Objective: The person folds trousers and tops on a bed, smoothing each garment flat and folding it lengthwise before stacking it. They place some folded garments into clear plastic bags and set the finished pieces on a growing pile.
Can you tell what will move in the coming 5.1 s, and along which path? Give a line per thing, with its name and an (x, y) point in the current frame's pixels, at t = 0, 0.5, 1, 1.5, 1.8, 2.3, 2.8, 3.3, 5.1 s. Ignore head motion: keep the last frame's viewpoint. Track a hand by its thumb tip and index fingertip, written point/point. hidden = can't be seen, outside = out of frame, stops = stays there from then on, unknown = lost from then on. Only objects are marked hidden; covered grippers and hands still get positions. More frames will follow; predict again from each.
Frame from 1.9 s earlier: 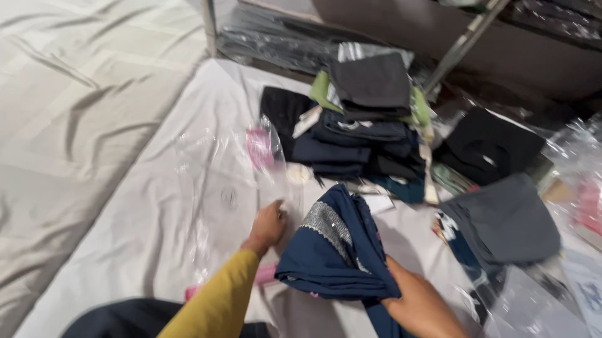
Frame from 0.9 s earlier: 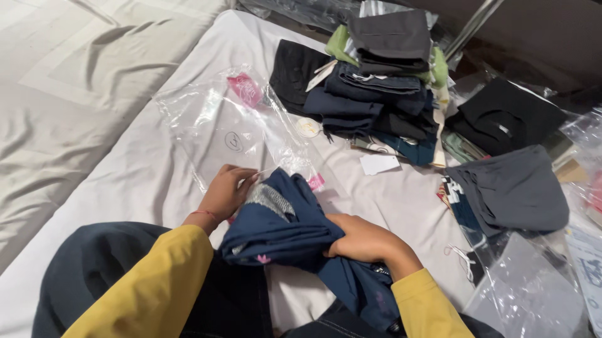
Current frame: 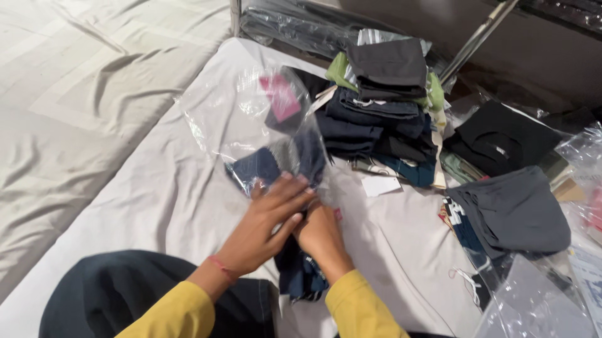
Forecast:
navy garment with silver trim: (287, 183) (258, 154) (267, 167) (257, 175) (266, 168) (261, 158) (262, 160) (257, 155) (222, 48)
clear plastic bag with red label: (259, 131) (265, 170) (271, 174) (259, 180) (268, 174) (265, 166) (266, 167) (263, 166) (223, 45)
left hand: (294, 217)/(301, 187) (228, 195)/(269, 208) (224, 179)/(246, 198) (222, 186)/(244, 198) (211, 175)/(240, 178) (216, 177)/(235, 181) (222, 170)/(236, 175) (234, 167)/(230, 163) unknown
right hand: (294, 212)/(299, 200) (268, 179)/(283, 166) (307, 205)/(303, 174) (262, 132)/(287, 119) (238, 197)/(238, 168) (223, 187)/(214, 164) (281, 222)/(289, 193) (255, 212)/(279, 171) (273, 106)/(282, 92)

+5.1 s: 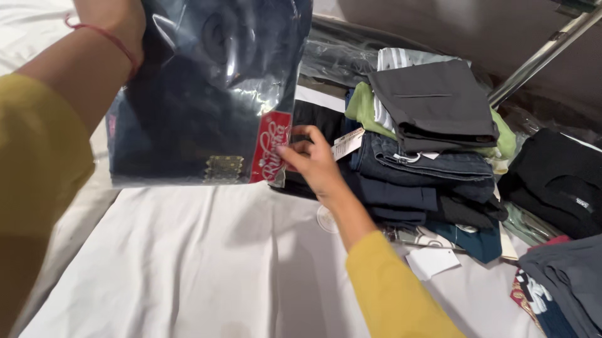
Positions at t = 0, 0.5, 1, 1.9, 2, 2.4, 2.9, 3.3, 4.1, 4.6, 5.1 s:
navy garment with silver trim: (207, 94) (213, 127) hidden hidden hidden hidden hidden (216, 132) stops
clear plastic bag with red label: (207, 89) (225, 117) hidden hidden hidden hidden hidden (242, 132) stops
pink tie-dye shirt: hidden hidden hidden hidden hidden outside outside hidden outside outside (452, 296)
right hand: (280, 160)/(290, 137) (289, 197)/(292, 184) outside outside outside unknown

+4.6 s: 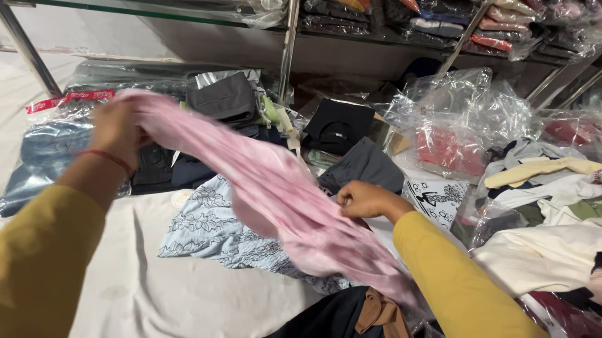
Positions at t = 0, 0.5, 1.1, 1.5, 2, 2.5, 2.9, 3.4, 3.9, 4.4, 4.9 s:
pink tie-dye shirt: (273, 192) (266, 209) (248, 213) (247, 214) (259, 170) (422, 94) (397, 65) (223, 219) (179, 252) (179, 252) (176, 223)
left hand: (142, 108)/(149, 103) (284, 264)/(284, 227) (212, 251)/(215, 232) (243, 263)/(245, 236) (180, 131)/(188, 138) outside outside (133, 169)/(139, 142) (53, 249)/(53, 212) outside (39, 271)/(51, 268)
right hand: (335, 213)/(342, 207) (330, 211)/(316, 189) (320, 228)/(303, 215) (319, 230)/(301, 215) (334, 140)/(338, 147) (507, 6)/(508, 13) (431, 110)/(444, 90) (139, 336)/(130, 312) outside (289, 287)/(272, 266) (284, 208)/(287, 210)

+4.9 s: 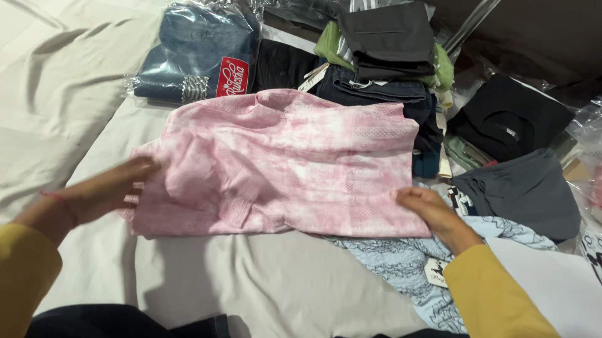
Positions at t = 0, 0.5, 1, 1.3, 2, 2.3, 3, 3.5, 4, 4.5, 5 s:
pink tie-dye shirt: (287, 169) (282, 178) (273, 182) (281, 178) (287, 183) (274, 200) (270, 204) (271, 209) (259, 206) (234, 209) (233, 209)
left hand: (157, 166)/(164, 163) (164, 216)/(159, 204) (161, 222)/(163, 217) (174, 249)/(185, 234) (219, 116)/(217, 120) (177, 171)/(182, 169) (197, 187)/(187, 166) (196, 177)/(187, 154) (358, 214)/(354, 188) (290, 180)/(309, 184) (311, 190)/(293, 173)
right hand: (398, 197)/(398, 199) (354, 192)/(367, 182) (316, 116)/(318, 106) (366, 211)/(358, 203) (371, 126)/(372, 119) (387, 187)/(386, 175) (358, 135)/(350, 141) (378, 188)/(393, 177) (404, 187)/(409, 180) (339, 191)/(329, 183) (326, 200)/(340, 184)

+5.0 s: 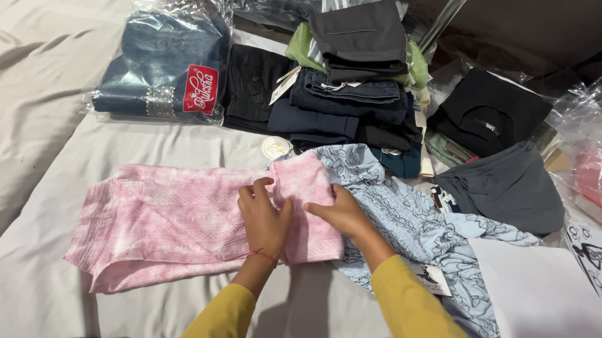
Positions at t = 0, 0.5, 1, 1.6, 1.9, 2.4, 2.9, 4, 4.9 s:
pink tie-dye shirt: (207, 223) (200, 220) (222, 220) (194, 187) (29, 78) (54, 130) stops
light blue leaf-print top: (404, 225) (404, 225) (404, 225) (404, 225) (404, 225) (404, 225) (372, 234) (370, 246) (562, 54)
left hand: (288, 198)/(269, 181) (277, 188)/(285, 181) (179, 216)/(164, 205) (141, 212)/(127, 205) outside (217, 181)/(223, 173) (410, 231)/(406, 216) (305, 217)/(324, 183) unknown
right hand: (305, 208)/(320, 189) (306, 182)/(299, 169) (215, 177)/(222, 156) (172, 146)/(169, 132) (105, 82)/(88, 45) (234, 181)/(225, 166) (437, 258)/(438, 228) (446, 272)/(449, 256) outside

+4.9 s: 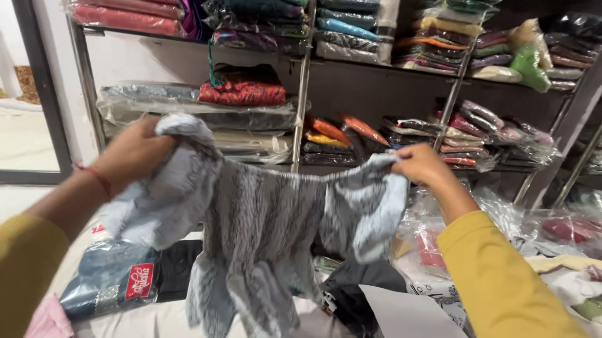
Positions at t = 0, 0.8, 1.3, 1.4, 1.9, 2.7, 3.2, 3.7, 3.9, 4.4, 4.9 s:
light blue leaf-print top: (268, 221) (239, 329) outside outside outside outside outside outside outside outside outside
left hand: (176, 144)/(180, 141) (158, 334)/outside outside outside outside (126, 318)/(113, 323) outside (201, 337)/(200, 328) outside/(201, 333) outside outside
right hand: (392, 168)/(387, 162) (192, 224)/(186, 221) outside/(72, 330) outside outside (256, 305)/(256, 296) outside/(298, 337) (267, 335)/(272, 323) outside/(237, 330) (243, 332)/outside (261, 318)/(268, 279)

